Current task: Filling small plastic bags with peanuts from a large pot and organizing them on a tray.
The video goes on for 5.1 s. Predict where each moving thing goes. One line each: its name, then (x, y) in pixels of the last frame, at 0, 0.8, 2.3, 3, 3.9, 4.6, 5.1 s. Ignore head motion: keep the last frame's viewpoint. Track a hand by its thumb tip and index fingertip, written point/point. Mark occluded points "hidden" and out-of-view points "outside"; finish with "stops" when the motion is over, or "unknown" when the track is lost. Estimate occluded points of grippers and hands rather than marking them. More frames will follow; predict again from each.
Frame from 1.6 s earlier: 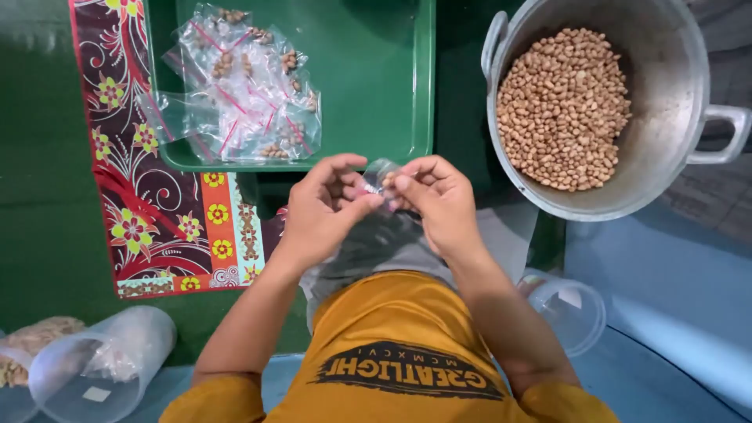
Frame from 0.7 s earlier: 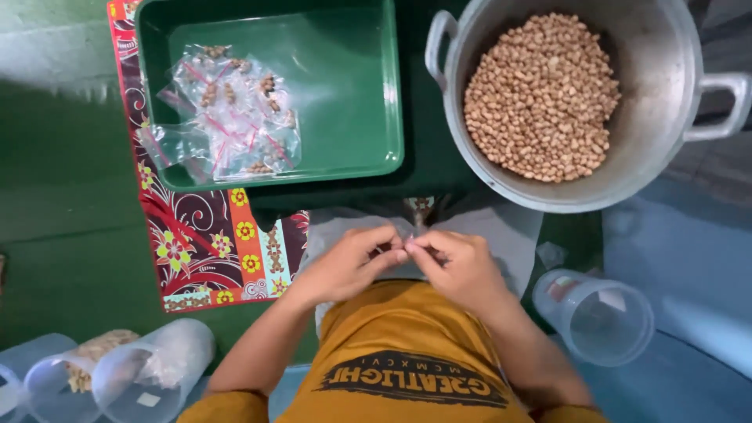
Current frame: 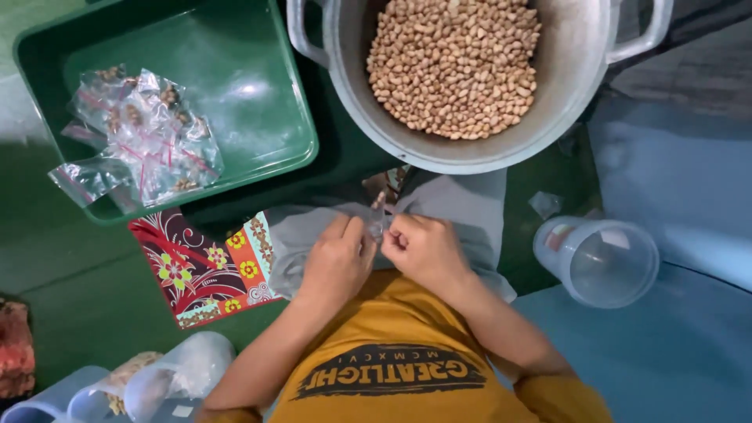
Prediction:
small clear zip bag with red seal: (380, 219) (554, 130) hidden hidden hidden hidden hidden
small clear zip bag with red seal: hidden hidden (295, 225) (313, 243) (338, 252) (372, 235) (516, 49)
left hand: (364, 234)/(361, 246) (335, 224)/(327, 216) (279, 246)/(274, 226) (320, 262)/(280, 236) (324, 257)/(322, 263) (337, 241)/(333, 233) (184, 151)/(157, 129)
right hand: (388, 233)/(400, 242) (635, 174)/(603, 173) (321, 239)/(309, 211) (333, 243)/(317, 221) (352, 236)/(351, 231) (403, 233)/(402, 220) (553, 65)/(555, 37)

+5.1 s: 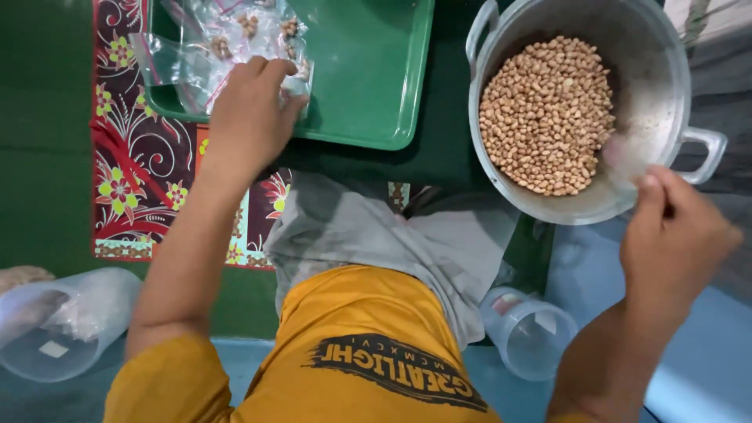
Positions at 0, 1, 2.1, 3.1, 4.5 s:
small clear zip bag with red seal: hidden (307, 118) (405, 212) (632, 197) hidden
left hand: (298, 102)/(291, 71) (313, 129)/(309, 111) (393, 219)/(395, 206) (247, 90)/(233, 57) (333, 197)/(330, 189)
right hand: (652, 185)/(660, 167) outside (419, 230)/(424, 229) (670, 248)/(655, 251) (406, 190)/(403, 172)

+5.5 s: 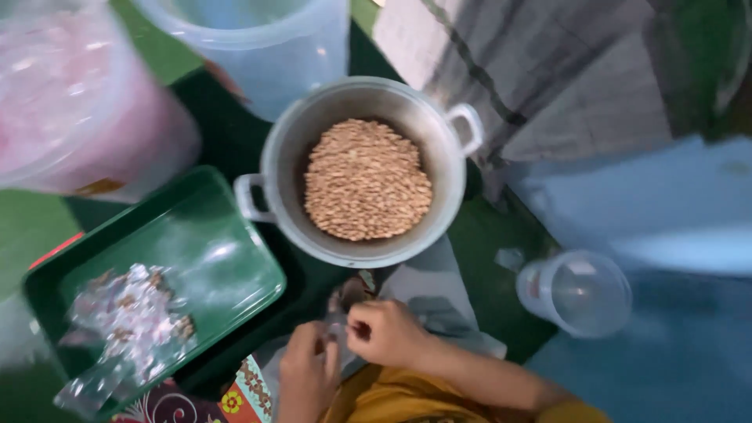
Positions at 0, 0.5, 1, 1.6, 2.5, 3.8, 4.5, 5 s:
small clear zip bag with red seal: (336, 323) (343, 324) (425, 169) (388, 162) hidden hidden hidden hidden
small clear zip bag with red seal: hidden hidden hidden hidden hidden (161, 333) (281, 323) (323, 335)
small clear zip bag with red seal: hidden hidden hidden hidden hidden (197, 313) (244, 289) (244, 289)
left hand: (329, 343)/(325, 335) (313, 338)/(308, 342) (177, 320)/(140, 322) (155, 346)/(146, 343) (167, 336)/(154, 327) (159, 337)/(174, 334) (275, 347)/(272, 334) (322, 348)/(318, 346)
right hand: (351, 330)/(359, 328) (379, 320)/(372, 312) (455, 186)/(445, 171) (418, 156)/(415, 146) (179, 111)/(157, 107) (275, 357)/(264, 313) (287, 320)/(283, 315) (313, 349)/(329, 331)

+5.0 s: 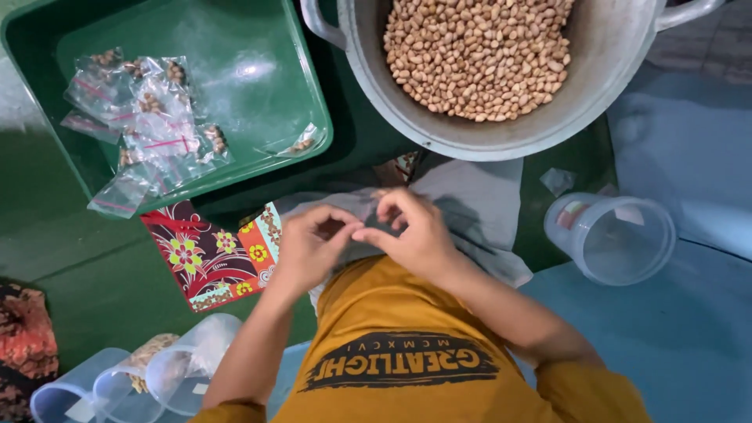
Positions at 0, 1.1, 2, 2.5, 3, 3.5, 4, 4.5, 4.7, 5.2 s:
small clear zip bag with red seal: (367, 216) (373, 209) (562, 44) (568, 40) outside outside hidden hidden hidden hidden
small clear zip bag with red seal: (294, 143) (294, 143) (294, 143) (294, 143) (267, 115) (205, 117) (260, 191) (400, 211) (394, 213) (399, 218)
left hand: (361, 229)/(356, 226) (369, 234)/(366, 243) (297, 169)/(284, 138) (273, 140)/(254, 120) (266, 126)/(253, 112) (237, 124)/(226, 116) (309, 212)/(307, 202) (398, 227)/(394, 230) (399, 229)/(396, 230) (393, 225)/(395, 227)
right hand: (354, 229)/(376, 214) (386, 234)/(395, 204) (624, 35)/(620, 13) (622, 37)/(625, 20) (594, 11)/outside outside (282, 188)/(272, 182) (415, 217)/(414, 213) (413, 220)/(406, 220) (415, 226)/(422, 224)

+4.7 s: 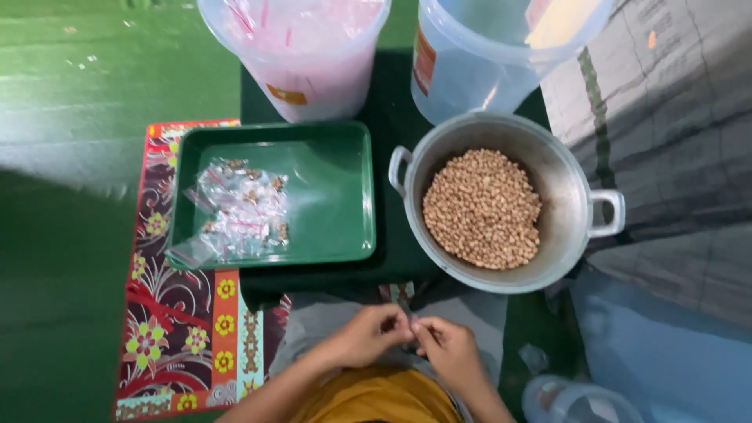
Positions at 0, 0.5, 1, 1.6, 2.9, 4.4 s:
small clear zip bag with red seal: (410, 318) (411, 324) (427, 333) (584, 275) (465, 158) hidden
left hand: (407, 336)/(403, 337) (400, 333)/(399, 336) (418, 340)/(411, 338) (397, 313)/(395, 311) (255, 223)/(254, 216) (377, 323)/(374, 306)
right hand: (417, 333)/(411, 332) (418, 338)/(424, 338) (441, 330)/(426, 310) (619, 296)/(616, 287) (512, 173)/(501, 158) (392, 328)/(399, 329)

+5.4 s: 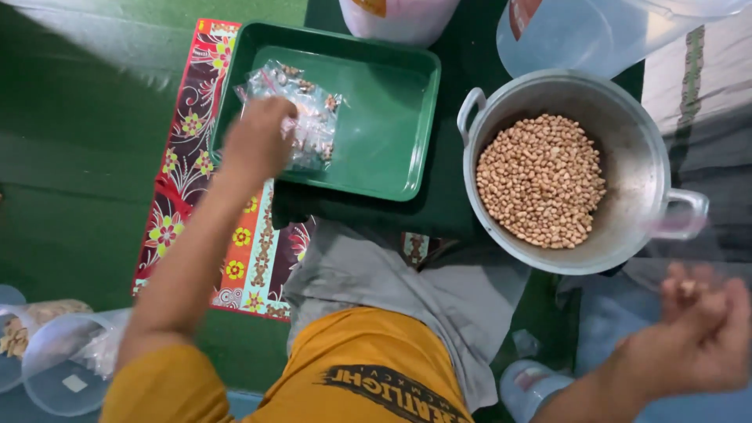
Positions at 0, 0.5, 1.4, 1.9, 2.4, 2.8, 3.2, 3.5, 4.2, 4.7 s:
small clear zip bag with red seal: (678, 239) (656, 176) outside outside outside outside hidden hidden hidden hidden
small clear zip bag with red seal: hidden hidden hidden (410, 244) (418, 264) (439, 266) (447, 285) (500, 269) (614, 165) (588, 47)
left hand: (287, 130)/(295, 121) (254, 98)/(270, 84) (258, 130)/(261, 123) (397, 247)/(406, 235) (421, 278)/(414, 277) (424, 272)/(428, 267) (437, 279)/(431, 280) (423, 259)/(425, 251) (248, 103)/(247, 103) (230, 113)/(233, 104)
right hand: (707, 283)/(700, 272) (713, 184)/(720, 169) (442, 49)/(444, 17) (411, 262)/(416, 242) (420, 278)/(420, 270) (443, 288)/(449, 295) (456, 293)/(450, 283) (544, 304)/(536, 295) (655, 173)/(656, 161) (648, 78)/(657, 60)

